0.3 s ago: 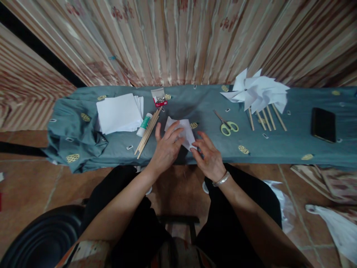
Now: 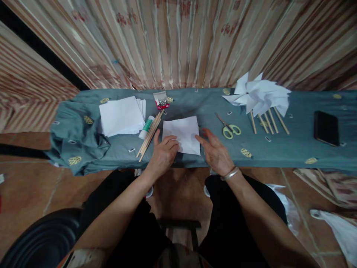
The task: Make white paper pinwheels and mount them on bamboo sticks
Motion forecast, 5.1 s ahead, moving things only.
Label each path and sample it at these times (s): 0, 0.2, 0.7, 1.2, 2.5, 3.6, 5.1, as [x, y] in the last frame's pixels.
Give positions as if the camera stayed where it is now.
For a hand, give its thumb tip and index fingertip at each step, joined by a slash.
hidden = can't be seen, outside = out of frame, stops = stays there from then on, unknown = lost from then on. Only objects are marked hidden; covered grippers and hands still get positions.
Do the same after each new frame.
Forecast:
white square paper sheet: [182, 136] [181, 136] [183, 138] [183, 143] stops
left hand: [177, 148]/[180, 150] [175, 149]/[179, 149] [172, 151]/[177, 150] [174, 152]/[179, 152] [178, 156]/[178, 139] [178, 155]/[183, 141] [191, 167]/[191, 148]
right hand: [207, 147]/[195, 137] [202, 143]/[191, 135] [196, 151]/[192, 151] [195, 154]/[186, 146] [194, 141]/[195, 136] [199, 147]/[200, 150] [198, 146]/[200, 149]

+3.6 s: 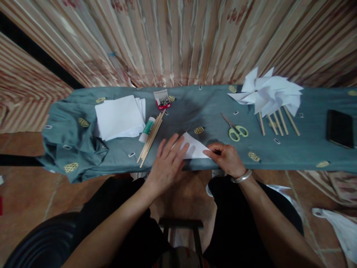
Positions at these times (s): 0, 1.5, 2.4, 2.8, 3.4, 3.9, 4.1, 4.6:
white square paper sheet: [189, 147] [186, 148] [189, 149] [188, 150] [187, 150] [188, 139] [192, 145] [199, 140]
left hand: [182, 161]/[188, 146] [195, 172]/[196, 152] [180, 172]/[181, 152] [167, 172]/[167, 153] [171, 159]/[163, 137] [182, 145]/[180, 133] [188, 147]/[185, 146] [189, 147]/[187, 147]
right hand: [204, 151]/[205, 154] [202, 149]/[205, 153] [206, 153]/[211, 141] [217, 153]/[218, 142] [203, 154]/[203, 149] [210, 145]/[209, 143] [214, 140]/[213, 140] [234, 130]/[233, 120]

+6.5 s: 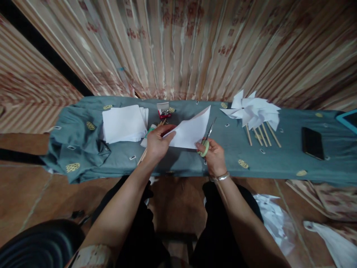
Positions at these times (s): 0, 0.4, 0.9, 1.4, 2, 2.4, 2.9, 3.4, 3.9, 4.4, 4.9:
white square paper sheet: [187, 131] [176, 124] [181, 127] [184, 129] [184, 131] [184, 132] [183, 132] [182, 132] [186, 135] stops
green-handled scissors: [206, 140] [202, 152] [201, 161] [201, 161] [201, 162] [200, 163] [198, 162] stops
left hand: [175, 133]/[176, 127] [163, 127]/[162, 122] [169, 131]/[168, 127] [170, 133]/[171, 129] [171, 134]/[171, 130] [170, 134]/[171, 130] [170, 134]/[170, 131] [170, 134]/[170, 130] [173, 137]/[173, 131] [173, 137]/[174, 132] unknown
right hand: [195, 143]/[200, 140] [195, 157]/[194, 149] [197, 169]/[193, 163] [197, 169]/[192, 164] [196, 169]/[192, 165] [195, 171]/[191, 166] [195, 173]/[191, 166] [195, 173]/[191, 166] [195, 172]/[191, 164] [194, 171]/[192, 165] [193, 171]/[195, 163]

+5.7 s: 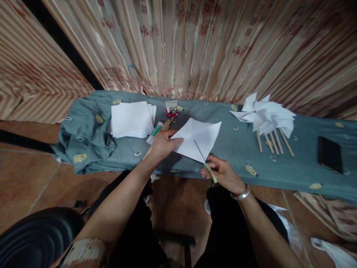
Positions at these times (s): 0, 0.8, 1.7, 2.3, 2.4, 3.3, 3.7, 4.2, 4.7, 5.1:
white square paper sheet: [196, 138] hidden [197, 137] [197, 137] [197, 137] [199, 138] [198, 139] [190, 143] [199, 158] [209, 141]
green-handled scissors: [206, 163] [207, 163] [207, 163] [207, 163] [207, 163] [208, 163] [207, 166] [243, 152] [221, 158] [231, 150]
right hand: [198, 172]/[199, 165] [199, 173]/[200, 166] [199, 173]/[199, 166] [199, 174]/[201, 167] [199, 174]/[201, 166] [199, 174]/[199, 166] [199, 177]/[199, 169] [228, 160]/[231, 152] [215, 156]/[216, 147] [223, 147]/[228, 141]

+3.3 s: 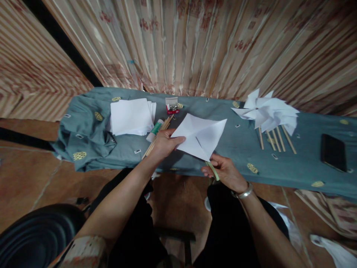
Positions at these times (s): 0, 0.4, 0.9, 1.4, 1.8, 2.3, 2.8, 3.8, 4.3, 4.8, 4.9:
white square paper sheet: [199, 136] [198, 136] [191, 141] [200, 156] [210, 138] [211, 128] [216, 124] [190, 114] [195, 116] stops
green-handled scissors: [208, 161] [208, 163] [245, 150] [222, 156] [232, 147] [232, 145] [233, 142] [209, 163] stops
left hand: [185, 139]/[183, 138] [185, 138]/[181, 139] [178, 141]/[177, 140] [189, 149]/[190, 142] [205, 150]/[200, 139] [198, 140]/[195, 140] [202, 143]/[196, 138] [190, 129]/[186, 129] [193, 131]/[188, 131] unknown
right hand: [200, 171]/[200, 163] [200, 175]/[200, 167] [229, 157]/[232, 149] [216, 154]/[217, 145] [224, 144]/[229, 138] [220, 142]/[226, 138] [219, 138]/[223, 139] [201, 172]/[199, 166] [202, 168]/[198, 165] stops

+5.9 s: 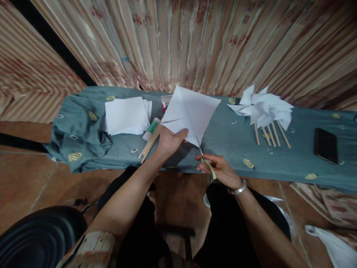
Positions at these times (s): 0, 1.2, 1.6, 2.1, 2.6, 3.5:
white square paper sheet: [190, 114] [190, 116] [192, 119] [191, 119] [195, 122] [199, 126]
left hand: [189, 130]/[185, 129] [188, 130]/[184, 126] [190, 132]/[186, 129] [189, 132]/[185, 127] [192, 136]/[188, 134] [195, 140]/[191, 137]

